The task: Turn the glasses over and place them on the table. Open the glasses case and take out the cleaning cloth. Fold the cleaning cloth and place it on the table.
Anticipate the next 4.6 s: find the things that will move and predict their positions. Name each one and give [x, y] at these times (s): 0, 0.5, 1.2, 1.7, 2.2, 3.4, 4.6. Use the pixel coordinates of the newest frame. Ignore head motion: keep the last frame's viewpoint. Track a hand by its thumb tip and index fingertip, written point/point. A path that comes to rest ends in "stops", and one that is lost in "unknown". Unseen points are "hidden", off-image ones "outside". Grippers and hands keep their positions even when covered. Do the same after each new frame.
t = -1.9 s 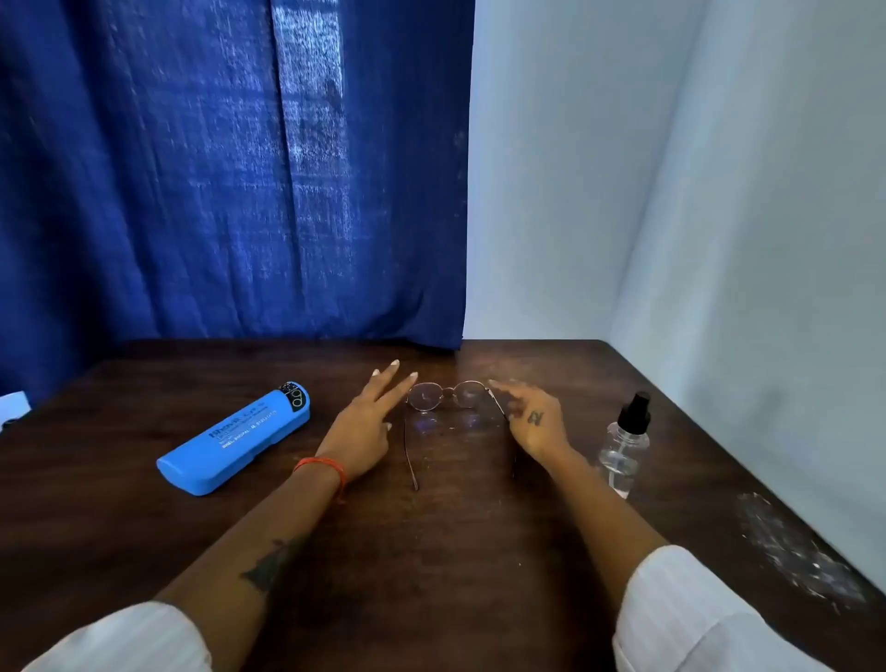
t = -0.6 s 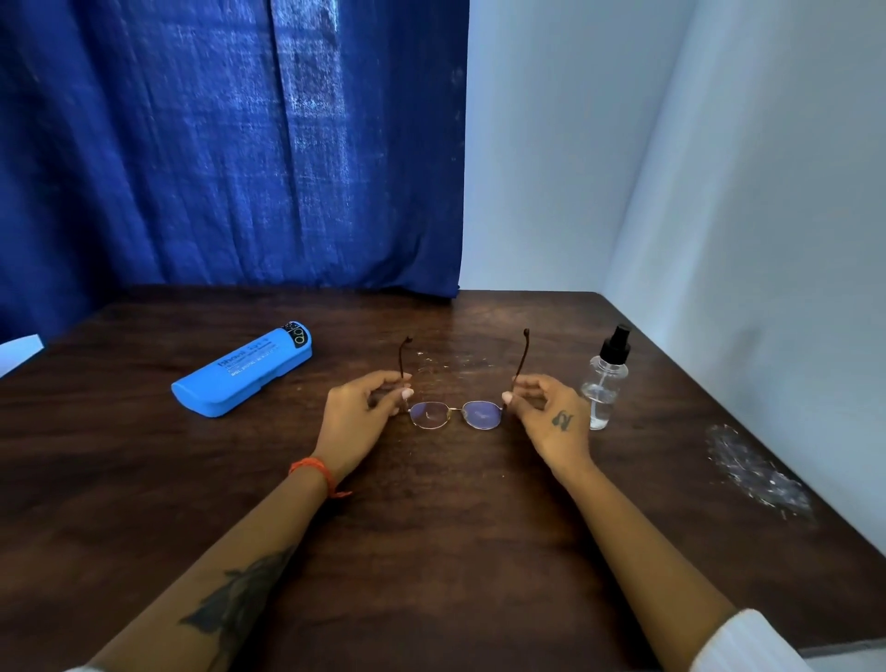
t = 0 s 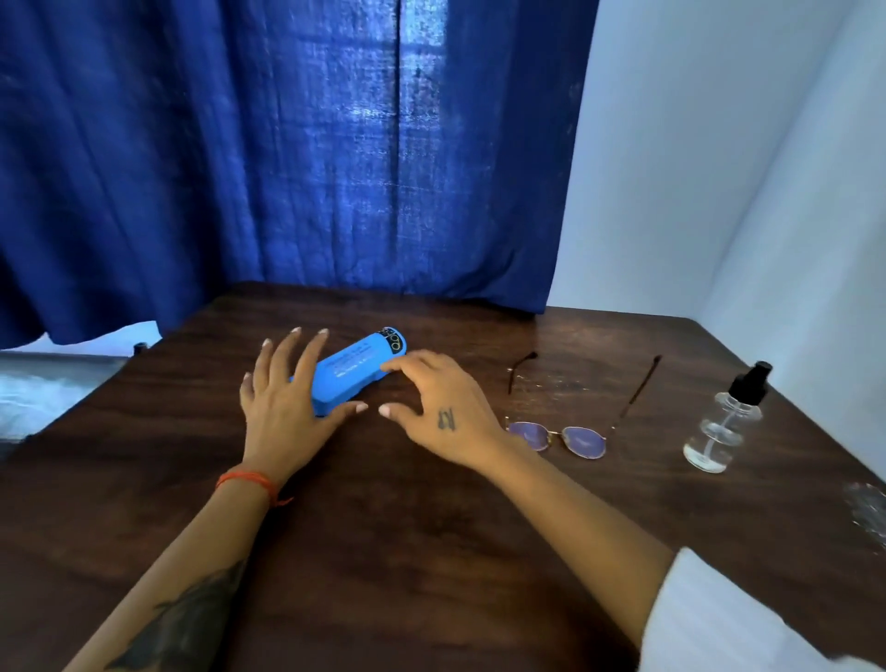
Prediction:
blue glasses case: [352, 370] [337, 374] [389, 438] [392, 422] [386, 422] [397, 427] [397, 427]
yellow cleaning cloth: hidden hidden [365, 459] [365, 459] [363, 439] [579, 510] [565, 512]
left hand: [370, 402]/[321, 333] [339, 393]/[301, 360] [374, 480]/[352, 411] [379, 470]/[332, 369] [375, 461]/[340, 369] [551, 469]/[526, 459] [513, 534]/[506, 521]
right hand: [382, 405]/[384, 361] [361, 383]/[338, 339] [401, 442]/[400, 400] [390, 391]/[389, 374] [418, 415]/[389, 419] [535, 441]/[529, 442] [620, 499]/[608, 499]

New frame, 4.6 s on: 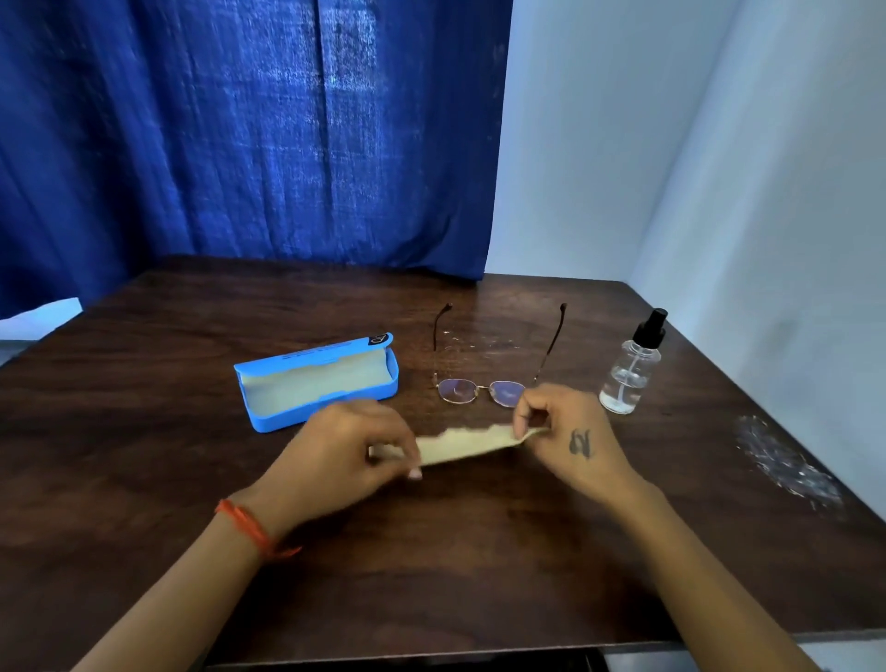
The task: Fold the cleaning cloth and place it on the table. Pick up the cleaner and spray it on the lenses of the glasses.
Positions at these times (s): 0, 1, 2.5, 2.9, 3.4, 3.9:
yellow cleaning cloth: [464, 443] [436, 479] [442, 468] [442, 467] [451, 471] [451, 471]
left hand: [425, 470]/[419, 460] [439, 428]/[459, 435] [389, 448]/[411, 454] [423, 453]/[433, 420] [402, 478]/[435, 485] [465, 408]/[423, 321]
right hand: [532, 437]/[516, 436] [492, 462]/[472, 434] [484, 442]/[454, 449] [449, 453]/[443, 430] [517, 479]/[465, 475] [607, 362]/[643, 312]

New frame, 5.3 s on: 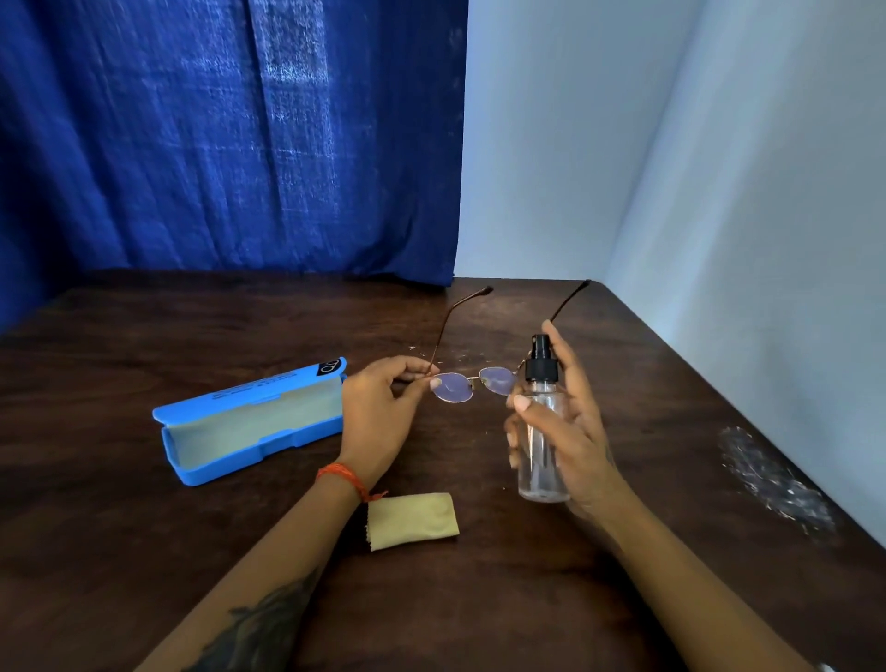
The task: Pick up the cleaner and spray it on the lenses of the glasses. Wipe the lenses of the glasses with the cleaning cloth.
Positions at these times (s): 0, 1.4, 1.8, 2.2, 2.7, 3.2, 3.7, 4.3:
yellow cleaning cloth: [411, 520] [411, 520] [411, 520] [411, 520] [411, 520] [408, 521] [466, 364] [441, 382]
clear spray bottle with black cap: [543, 423] [519, 400] [562, 397] [609, 369] [617, 381] [615, 389] stops
right hand: [507, 400]/[544, 321] [498, 407]/[510, 333] [549, 400]/[556, 340] [581, 352]/[641, 306] [582, 373]/[655, 326] [397, 518]/[377, 478] [468, 371]/[466, 350] [447, 407]/[446, 384]

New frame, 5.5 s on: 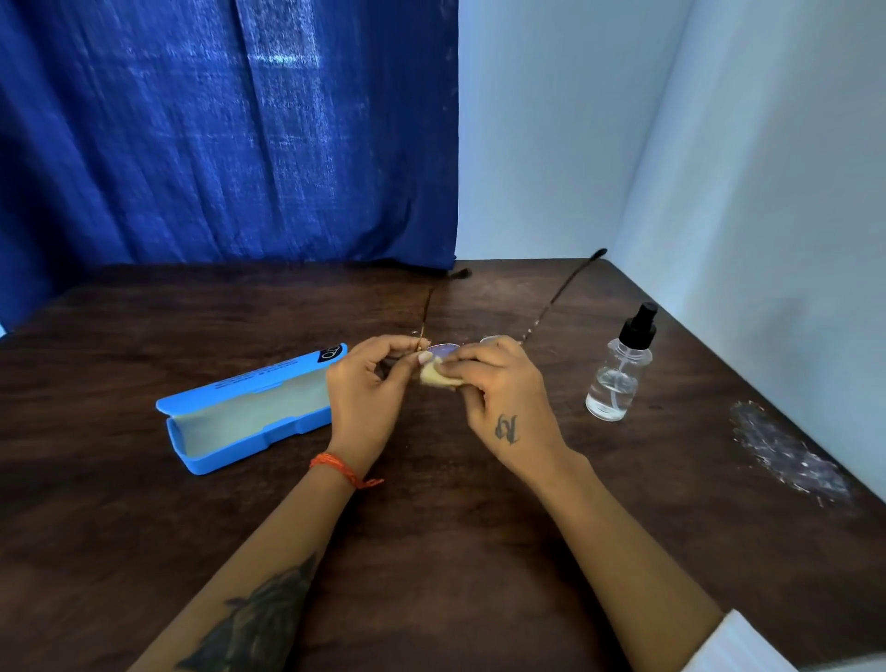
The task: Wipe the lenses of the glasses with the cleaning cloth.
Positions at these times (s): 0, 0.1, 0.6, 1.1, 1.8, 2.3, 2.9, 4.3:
thin metal-framed glasses: [467, 351] [465, 354] [467, 353] [475, 349] [473, 350] [464, 355] [456, 347] [422, 351]
yellow cleaning cloth: [440, 374] [443, 378] [437, 351] [446, 344] [439, 358] [444, 374] [515, 335] [460, 358]
left hand: [420, 354]/[422, 336] [418, 350]/[419, 333] [418, 351]/[420, 332] [428, 355]/[428, 335] [419, 350]/[421, 333] [413, 340]/[413, 321] [399, 330]/[398, 310] [425, 350]/[428, 338]
right hand: [462, 383]/[441, 365] [470, 380]/[448, 365] [431, 381]/[431, 354] [460, 383]/[448, 348] [446, 378]/[441, 346] [455, 380]/[450, 368] [513, 328]/[509, 317] [483, 374]/[463, 356]

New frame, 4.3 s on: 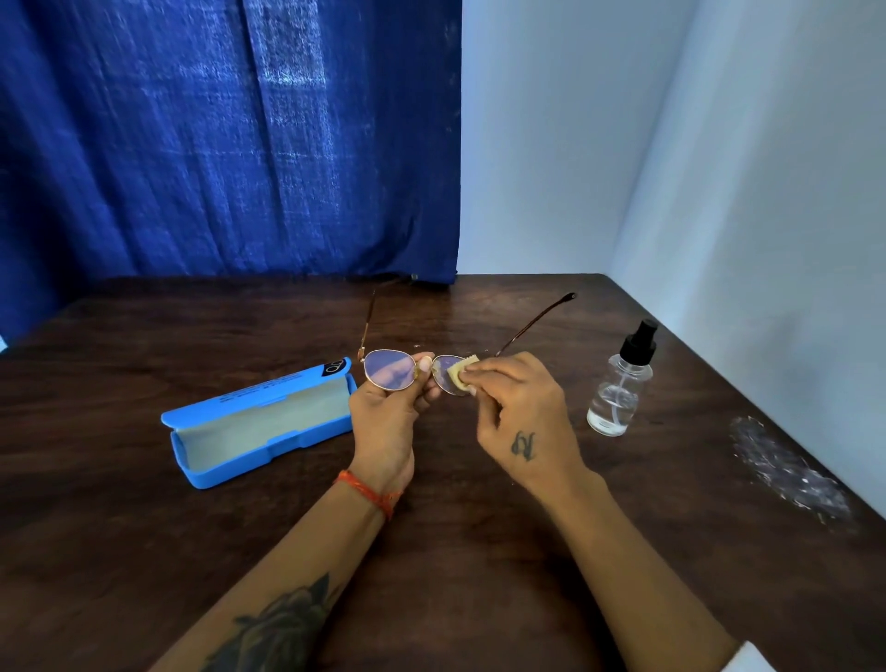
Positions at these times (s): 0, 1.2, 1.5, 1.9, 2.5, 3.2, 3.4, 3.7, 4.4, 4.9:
thin metal-framed glasses: [425, 366] [428, 365] [425, 363] [430, 362] [429, 360] [423, 359] [425, 358] [417, 355] [442, 344] [437, 350]
yellow cleaning cloth: [462, 373] [468, 370] [449, 367] [457, 361] [451, 359] [447, 379] [464, 377] [446, 380] [502, 335] [477, 367]
left hand: [428, 364]/[431, 352] [430, 361]/[439, 351] [428, 359]/[432, 349] [430, 359]/[433, 348] [429, 359]/[429, 347] [425, 357]/[428, 347] [427, 355]/[428, 346] [420, 354]/[423, 348] [441, 349]/[446, 351] [438, 351]/[447, 354]
right hand: [485, 389]/[466, 371] [483, 387]/[462, 373] [466, 393]/[443, 367] [477, 398]/[459, 362] [470, 396]/[451, 361] [467, 396]/[447, 375] [483, 399]/[465, 386] [444, 403]/[437, 380] [504, 344]/[497, 321] [488, 384]/[474, 370]

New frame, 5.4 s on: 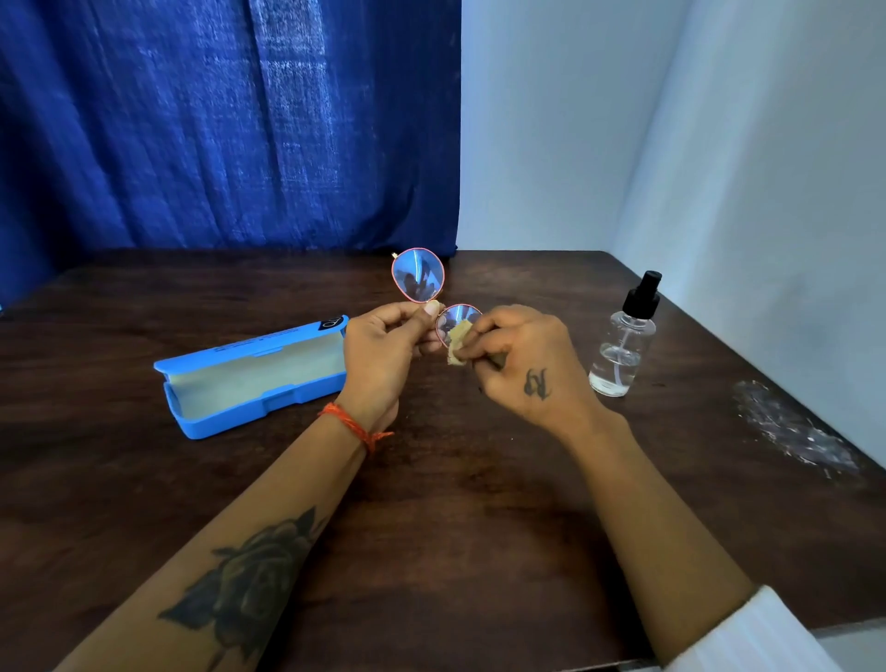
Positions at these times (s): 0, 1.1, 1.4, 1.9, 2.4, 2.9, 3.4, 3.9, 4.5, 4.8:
thin metal-framed glasses: [438, 303] [439, 307] [441, 308] [451, 328] [458, 337] [461, 340] [463, 336] [459, 333] [457, 333] [450, 334]
yellow cleaning cloth: [461, 341] [449, 357] [509, 286] [445, 281] [450, 289] [449, 286] [466, 281] [470, 287] [466, 285] [446, 302]
left hand: [436, 304]/[444, 310] [437, 306]/[446, 316] [435, 304]/[446, 313] [448, 321]/[457, 330] [453, 330]/[465, 333] [457, 333]/[468, 336] [457, 334]/[466, 330] [453, 331]/[461, 326] [451, 330]/[462, 325] [445, 328]/[459, 321]
right hand: [479, 362]/[458, 353] [478, 371]/[446, 371] [516, 300]/[504, 275] [478, 301]/[448, 281] [472, 309]/[445, 295] [465, 306]/[444, 290] [487, 302]/[462, 283] [500, 303]/[468, 291] [497, 305]/[466, 289] [465, 318]/[444, 310]

